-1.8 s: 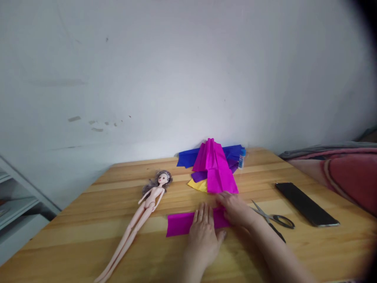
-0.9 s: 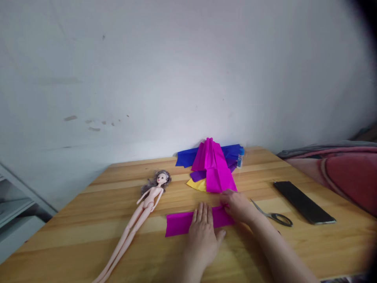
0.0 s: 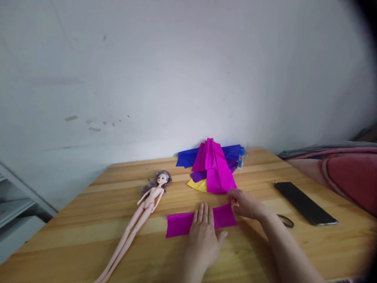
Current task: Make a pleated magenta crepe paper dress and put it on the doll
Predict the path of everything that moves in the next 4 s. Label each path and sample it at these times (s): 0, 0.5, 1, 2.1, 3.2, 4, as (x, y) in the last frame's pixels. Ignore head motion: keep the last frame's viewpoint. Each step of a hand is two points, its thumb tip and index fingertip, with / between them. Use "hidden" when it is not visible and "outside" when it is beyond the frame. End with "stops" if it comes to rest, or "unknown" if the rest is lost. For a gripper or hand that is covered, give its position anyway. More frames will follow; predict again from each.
right hand: (239, 207)/(231, 204) (233, 206)/(228, 207) (233, 206)/(229, 209) (215, 226)/(212, 207) (219, 221)/(215, 206) (217, 222)/(213, 209)

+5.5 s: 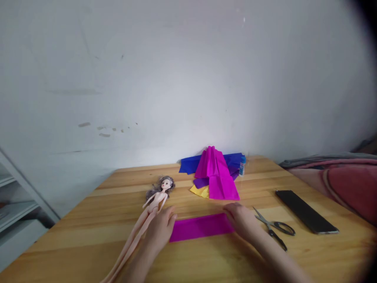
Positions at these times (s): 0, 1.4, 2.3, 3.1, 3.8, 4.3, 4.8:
left hand: (175, 216)/(176, 208) (191, 233)/(192, 229) (192, 232)/(192, 229) (189, 227)/(191, 230) (179, 229)/(182, 230) stops
right hand: (228, 211)/(225, 214) (229, 226)/(227, 232) (207, 227)/(208, 230) (203, 227)/(204, 228) (203, 226)/(205, 229) (205, 224)/(207, 227) (205, 224)/(207, 226)

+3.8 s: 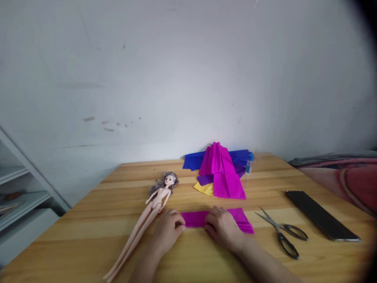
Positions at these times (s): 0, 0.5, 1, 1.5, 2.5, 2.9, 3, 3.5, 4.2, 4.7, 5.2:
left hand: (182, 226)/(185, 228) (182, 225)/(184, 228) (182, 223)/(182, 227) (183, 223)/(181, 227) (191, 220)/(195, 221) (204, 236)/(206, 224) (203, 235)/(206, 224) (203, 236)/(205, 225) (203, 238)/(205, 225) (203, 243)/(203, 225) (189, 253)/(187, 226)

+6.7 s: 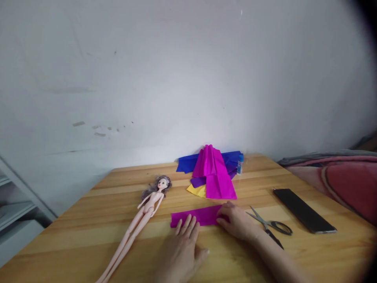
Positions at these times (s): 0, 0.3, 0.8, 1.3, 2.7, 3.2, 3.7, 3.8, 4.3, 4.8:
left hand: (206, 253)/(201, 224) (210, 250)/(200, 222) (219, 255)/(207, 222) (219, 256)/(208, 222) unknown
right hand: (221, 220)/(219, 221) (221, 220)/(222, 223) (226, 207)/(224, 211) (230, 225)/(228, 224) (228, 217)/(226, 220) (229, 216)/(226, 219) (230, 217)/(228, 218) (230, 218)/(228, 218) (231, 218)/(230, 218) (232, 217)/(232, 217)

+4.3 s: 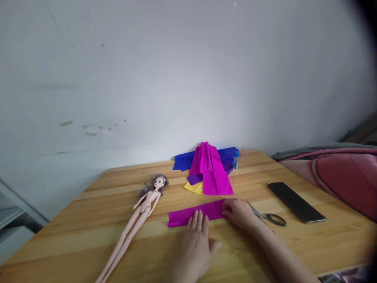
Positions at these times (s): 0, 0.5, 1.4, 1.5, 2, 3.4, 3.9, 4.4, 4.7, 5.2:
left hand: (219, 241)/(207, 217) (227, 242)/(209, 215) unknown
right hand: (227, 213)/(226, 213) (229, 212)/(228, 212) (232, 212)/(233, 213) (233, 212)/(233, 212) (230, 211)/(221, 207) (232, 226)/(222, 216) (234, 223)/(226, 212) (209, 218)/(206, 222) (210, 223)/(207, 224) (208, 220)/(210, 224)

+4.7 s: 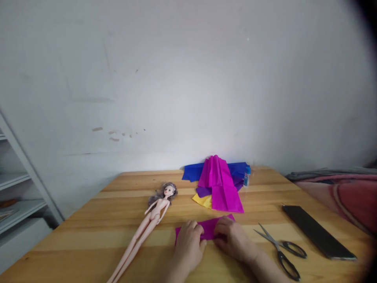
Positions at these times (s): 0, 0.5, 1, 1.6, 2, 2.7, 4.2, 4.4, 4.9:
magenta crepe paper strip: (208, 230) (208, 227) (210, 228) (212, 234) (213, 241) (212, 237) (211, 238) (210, 238) (209, 240)
left hand: (202, 241)/(203, 236) (202, 239)/(202, 237) (200, 228)/(203, 230) (194, 225)/(196, 229) (193, 233)/(193, 233) (199, 232)/(201, 233) (214, 226)/(214, 224) (213, 226)/(214, 225) (202, 233)/(202, 232)
right hand: (220, 238)/(216, 239) (217, 235)/(219, 240) (218, 230)/(218, 229) (227, 222)/(225, 225) (226, 223)/(221, 225) (220, 219)/(213, 220) (231, 217)/(224, 210) (222, 223)/(216, 221) (224, 227)/(220, 228)

